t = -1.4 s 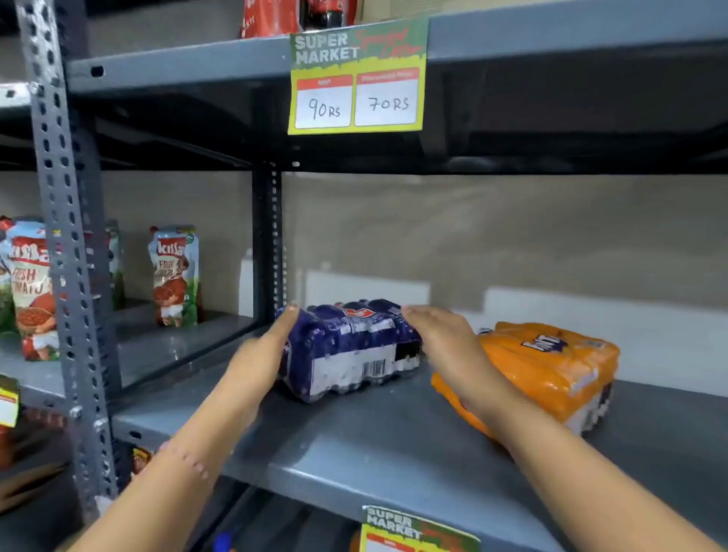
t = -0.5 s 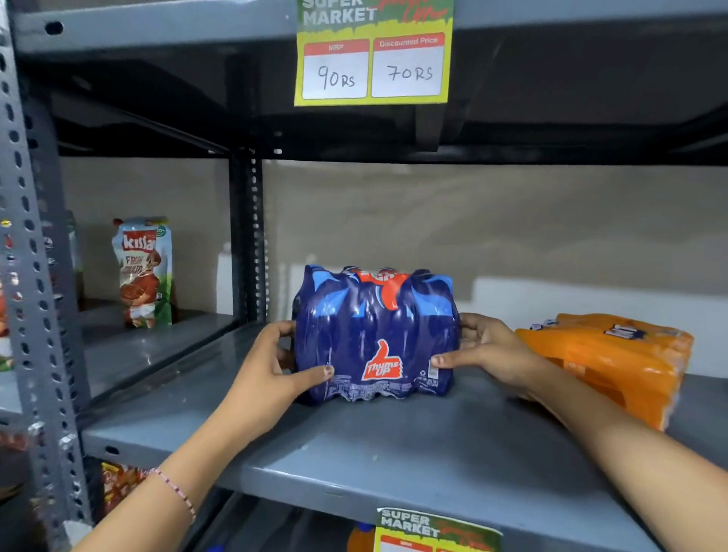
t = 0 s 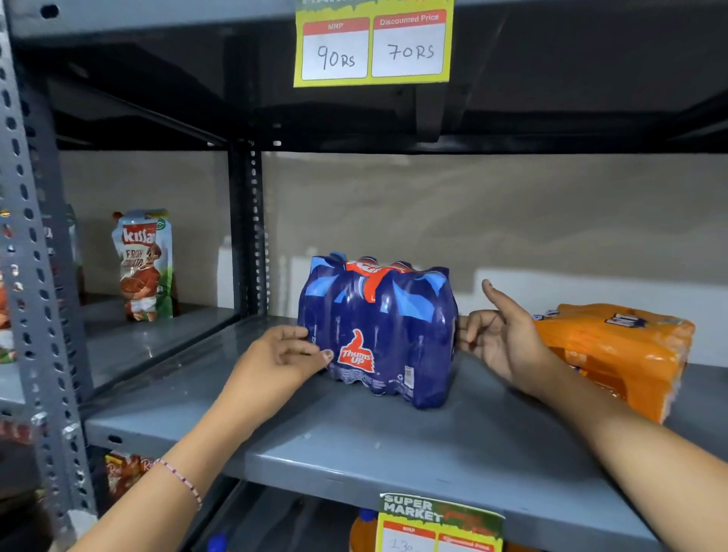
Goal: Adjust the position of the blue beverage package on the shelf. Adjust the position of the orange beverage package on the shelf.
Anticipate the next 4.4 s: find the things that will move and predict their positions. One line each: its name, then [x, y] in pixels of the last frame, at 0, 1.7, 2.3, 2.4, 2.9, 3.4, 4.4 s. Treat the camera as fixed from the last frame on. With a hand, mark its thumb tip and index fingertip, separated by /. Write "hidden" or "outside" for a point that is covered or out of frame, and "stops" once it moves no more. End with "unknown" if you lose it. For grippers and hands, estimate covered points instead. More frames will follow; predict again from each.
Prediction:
blue Thums Up bottle pack: [378, 330] [361, 352] [352, 350] stops
orange Fanta bottle pack: [614, 359] [614, 359] [614, 359] [614, 359] [707, 369] [709, 350] outside
left hand: [333, 356]/[313, 332] [280, 346]/[285, 336] [264, 333]/[277, 339] [265, 324]/[274, 335] [635, 346]/[605, 346] [575, 388]/[533, 322] [708, 384]/[589, 306]
right hand: [477, 285]/[468, 338] [419, 402]/[414, 373] [526, 268]/[535, 312] [584, 253]/[591, 282] [620, 314]/[625, 346] [655, 324]/[654, 334] outside/[719, 367]

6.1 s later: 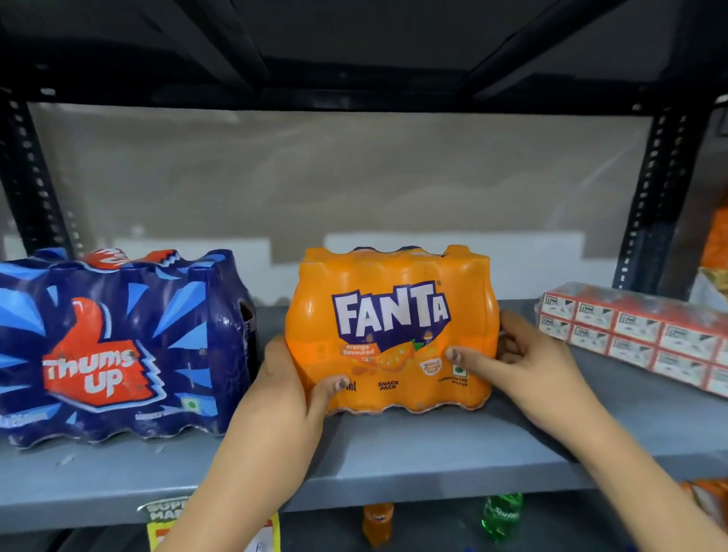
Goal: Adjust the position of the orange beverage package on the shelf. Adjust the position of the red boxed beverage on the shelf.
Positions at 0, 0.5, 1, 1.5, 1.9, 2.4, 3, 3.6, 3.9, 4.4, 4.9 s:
orange Fanta bottle pack: [392, 330] [403, 332] [416, 333] [416, 333] [416, 333] [416, 333] [416, 333] [416, 333] [416, 333] [416, 333] [406, 334]
red Maaza carton pack: [637, 336] [616, 341] [596, 346] [585, 325] [584, 332] [587, 339] [627, 347] [682, 351] [693, 350] [719, 351] [719, 351]

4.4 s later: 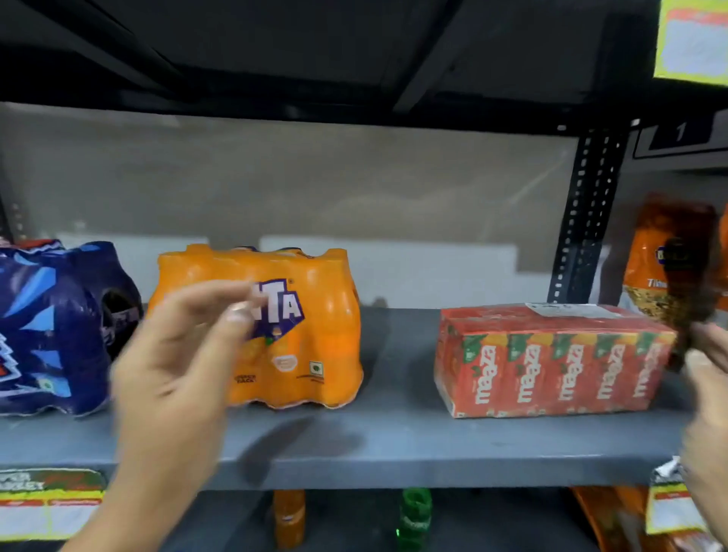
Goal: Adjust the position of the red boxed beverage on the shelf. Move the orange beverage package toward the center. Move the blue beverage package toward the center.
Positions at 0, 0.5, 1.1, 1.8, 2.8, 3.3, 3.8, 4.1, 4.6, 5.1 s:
blue Thums Up bottle pack: [57, 327] [57, 327] [57, 327] [57, 327] [57, 327] [57, 327] [86, 328] [168, 333] [178, 331] [145, 325]
orange Fanta bottle pack: [264, 327] [252, 327] [251, 328] [259, 326] [339, 335] [342, 333] stops
red Maaza carton pack: [553, 360] [553, 360] [547, 364] [533, 353] stops
left hand: [249, 315]/[259, 289] [193, 345]/[179, 309] [175, 344]/[181, 327] [179, 362]/[189, 306] [259, 358]/[257, 323] [87, 318]/[69, 281] outside outside/[13, 287] outside/[11, 295] outside
right hand: [693, 369]/[679, 355] [426, 366]/[407, 344] [463, 357]/[477, 302] [372, 365]/[366, 318] [412, 377]/[401, 340] unknown

